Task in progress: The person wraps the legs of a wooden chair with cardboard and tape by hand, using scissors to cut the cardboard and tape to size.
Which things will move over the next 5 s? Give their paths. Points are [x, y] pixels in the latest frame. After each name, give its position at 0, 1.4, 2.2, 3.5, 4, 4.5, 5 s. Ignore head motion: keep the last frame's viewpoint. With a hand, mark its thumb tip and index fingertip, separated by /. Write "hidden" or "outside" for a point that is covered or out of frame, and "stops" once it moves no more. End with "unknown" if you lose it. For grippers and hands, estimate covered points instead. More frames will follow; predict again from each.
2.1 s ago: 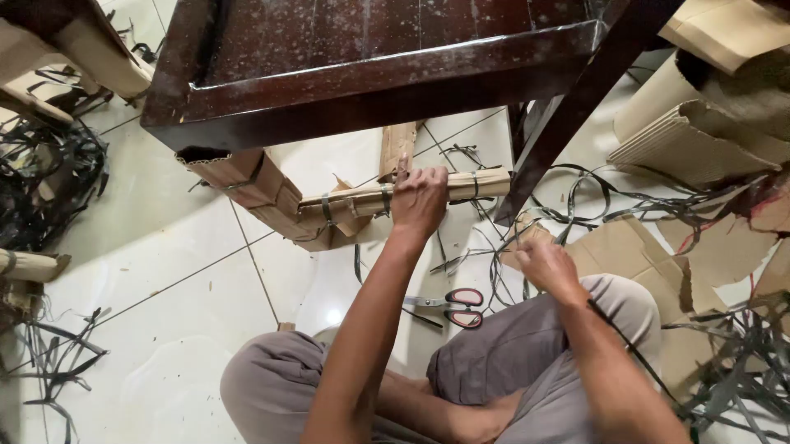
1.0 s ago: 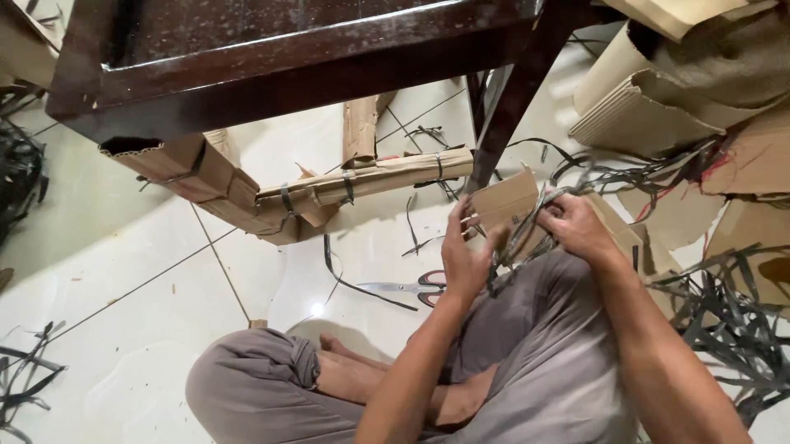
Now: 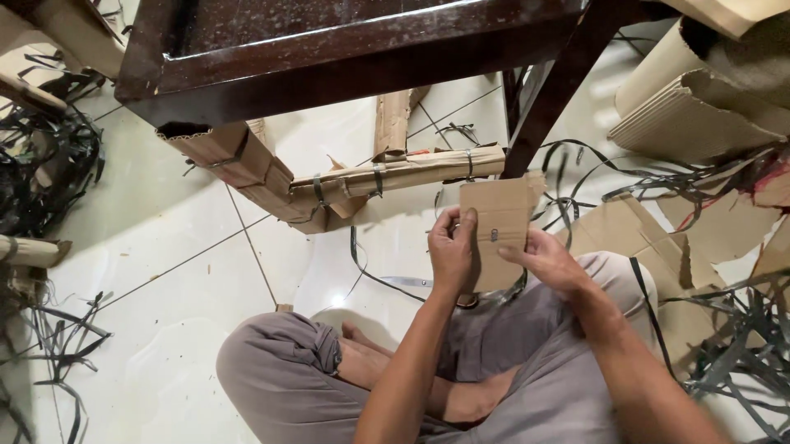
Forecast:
small plain cardboard piece: [496, 232] [509, 222] [552, 214] [533, 205] [551, 198] [566, 187] [576, 179]
Kopikap printed cardboard sheet: [630, 247] [630, 247] [630, 247] [630, 247] [630, 247] [630, 247] [689, 244]
left hand: [476, 211]/[475, 213] [437, 163]/[383, 140] [412, 192]/[395, 153] [354, 193]/[344, 193] [350, 193]/[346, 203] [373, 196]/[376, 207] [483, 238]/[487, 239]
right hand: [497, 251]/[498, 234] [513, 242]/[531, 244] [581, 212]/[578, 202] [525, 239]/[521, 237] [526, 272]/[522, 240] [578, 201]/[582, 196] [656, 249]/[669, 236]

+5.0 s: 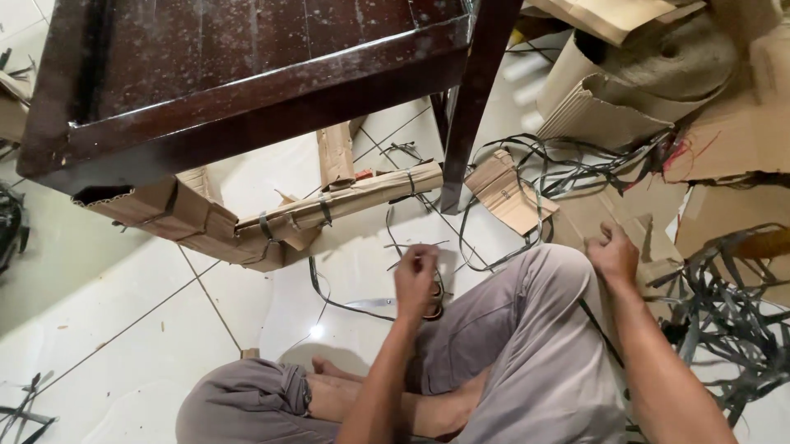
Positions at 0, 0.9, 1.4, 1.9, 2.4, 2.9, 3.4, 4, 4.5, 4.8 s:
Kopikap printed cardboard sheet: [605, 234] [650, 239] [646, 247] [575, 253] [573, 259] [661, 224] [623, 220] stops
left hand: [432, 253]/[437, 253] [615, 288]/[613, 264] [666, 288]/[639, 240] [547, 268]/[544, 245] [545, 266]/[545, 243] [593, 293]/[578, 252] [568, 300]/[574, 272] [560, 304]/[569, 279] [543, 336]/[552, 309] [539, 348]/[548, 322]
right hand: [591, 238]/[601, 224] [704, 256]/[697, 250] [732, 371]/[709, 288] [607, 329]/[623, 296] [656, 305]/[692, 290] [710, 303]/[733, 292] [599, 249]/[600, 245] [569, 254]/[564, 243] [579, 262]/[572, 250] [579, 269]/[572, 253]

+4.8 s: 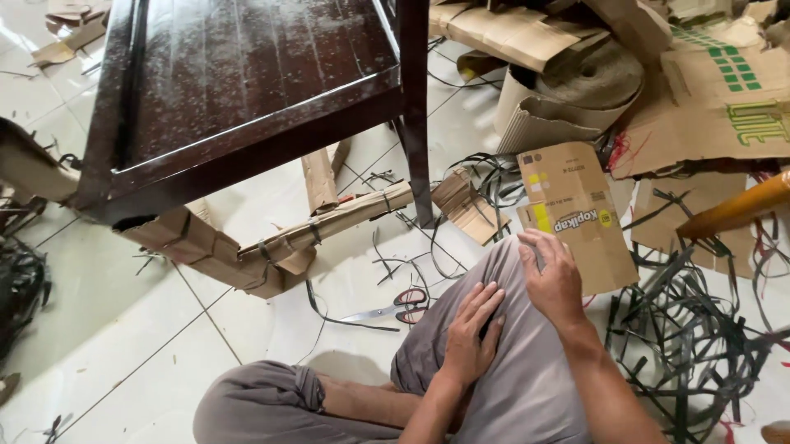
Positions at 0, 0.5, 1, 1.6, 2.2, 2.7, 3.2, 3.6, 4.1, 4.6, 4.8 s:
dark wooden chair: [259, 92] [259, 92] [259, 92] [296, 101] [316, 99] [315, 98] [311, 94] [284, 91] [293, 59] [280, 53] [269, 59]
left hand: [499, 317]/[503, 293] [491, 320]/[494, 300] [437, 305]/[437, 287] [220, 259]/[190, 280] [259, 248]/[221, 248] [281, 262]/[222, 228] [291, 262]/[255, 249] [294, 260]/[256, 253] [331, 220]/[293, 223] [356, 219]/[318, 202] [254, 215]/[264, 207]
right hand: [524, 247]/[518, 235] [494, 254]/[500, 243] [411, 201]/[432, 178] [407, 182]/[436, 173] [428, 166]/[445, 166] [430, 167]/[452, 161] [373, 213]/[400, 198] [356, 212]/[375, 194] [403, 165]/[410, 162] [383, 175]/[376, 167] [366, 220]/[363, 205]

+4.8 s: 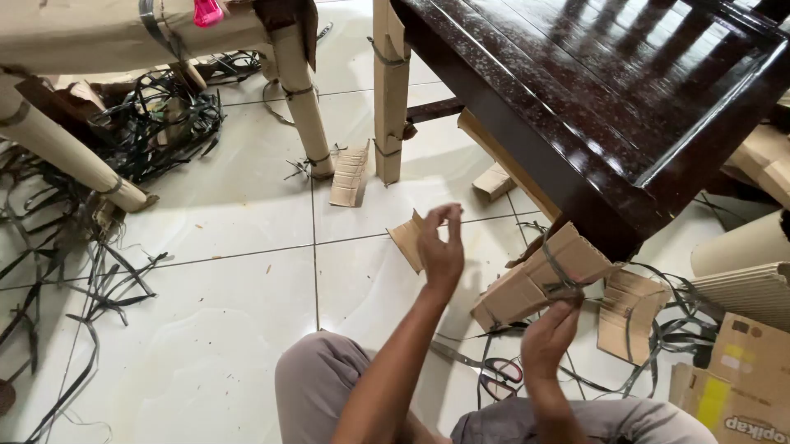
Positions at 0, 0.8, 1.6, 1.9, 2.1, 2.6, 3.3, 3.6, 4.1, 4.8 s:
dark wooden chair: [611, 86] [632, 106] [652, 117] [654, 126] [654, 121] [686, 113] [662, 116] [660, 118] [652, 134] [655, 137]
left hand: [457, 214]/[463, 210] [420, 204]/[425, 201] [432, 175]/[412, 179] [434, 224]/[409, 214] [448, 261]/[423, 243] [477, 279]/[454, 257] [460, 265]/[448, 245] [475, 288]/[454, 258] [449, 302]/[463, 259] [471, 195]/[458, 212]
right hand: [567, 294]/[564, 272] [600, 305]/[652, 299] [640, 320]/[718, 347] [675, 314]/[732, 340] [697, 293]/[749, 311] [721, 272]/[751, 258] [449, 234]/[481, 235] [447, 271]/[479, 242] [470, 310]/[498, 279] [466, 299]/[501, 290]

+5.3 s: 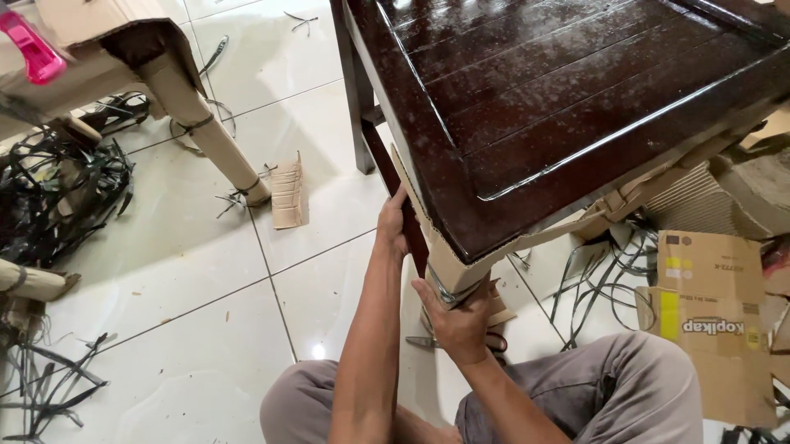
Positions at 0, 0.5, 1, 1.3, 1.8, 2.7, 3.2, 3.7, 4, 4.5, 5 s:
dark wooden chair: [555, 92] [543, 82] [538, 57] [534, 85] [535, 133] [505, 116] [501, 109] [505, 119] [491, 111] [481, 107] [540, 110]
left hand: [410, 180]/[412, 190] [414, 186]/[412, 198] [442, 189]/[447, 199] [452, 221]/[459, 229] [467, 245]/[456, 243] [458, 244]/[453, 240] [457, 239]/[454, 231] [454, 244]/[431, 229] [447, 233]/[447, 226] [443, 241]/[447, 234] [450, 243]/[445, 237]
right hand: [410, 279]/[469, 261] [439, 287]/[465, 256] [538, 262]/[541, 230] [578, 277]/[584, 265] [584, 274]/[623, 265] [586, 296]/[644, 295] [470, 210]/[482, 200] [440, 227]/[465, 192] [453, 224]/[465, 213] [532, 302]/[533, 278] [587, 285]/[629, 267]

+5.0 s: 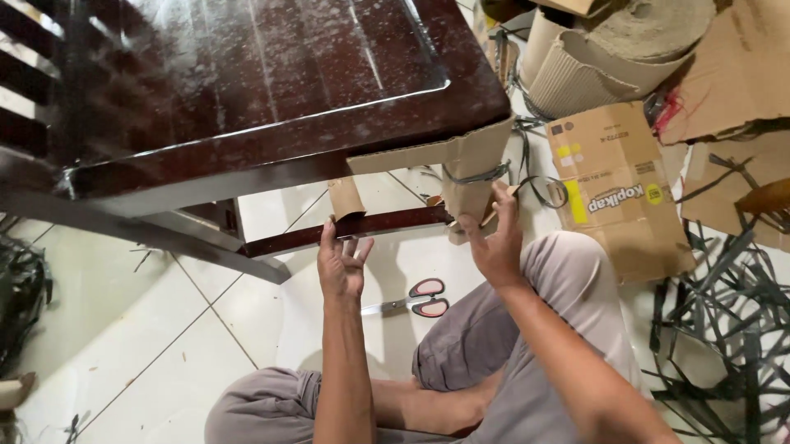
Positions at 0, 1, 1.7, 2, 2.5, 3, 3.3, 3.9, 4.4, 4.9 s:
dark wooden chair: [247, 86] [274, 92] [270, 127] [253, 130] stops
Kopikap printed cardboard sheet: [615, 194] [615, 194] [615, 194] [615, 194] [615, 194] [619, 195] [615, 193] [648, 154] [559, 218] [527, 264]
left hand: [331, 222]/[334, 215] [309, 233]/[308, 234] [311, 244]/[310, 236] [346, 253]/[345, 244] [391, 255]/[392, 259] [415, 254]/[416, 259] [417, 253]/[418, 257] [426, 257]/[429, 261] [436, 265]/[417, 239] [395, 280]/[398, 269]
right hand: [460, 216]/[495, 184] [457, 172]/[479, 162] [467, 191]/[481, 163] [465, 203]/[482, 177] [488, 215]/[492, 205] [548, 185]/[545, 178] [544, 194]/[553, 186] [570, 167]/[578, 176] [523, 275]/[530, 279] [503, 348]/[506, 342]

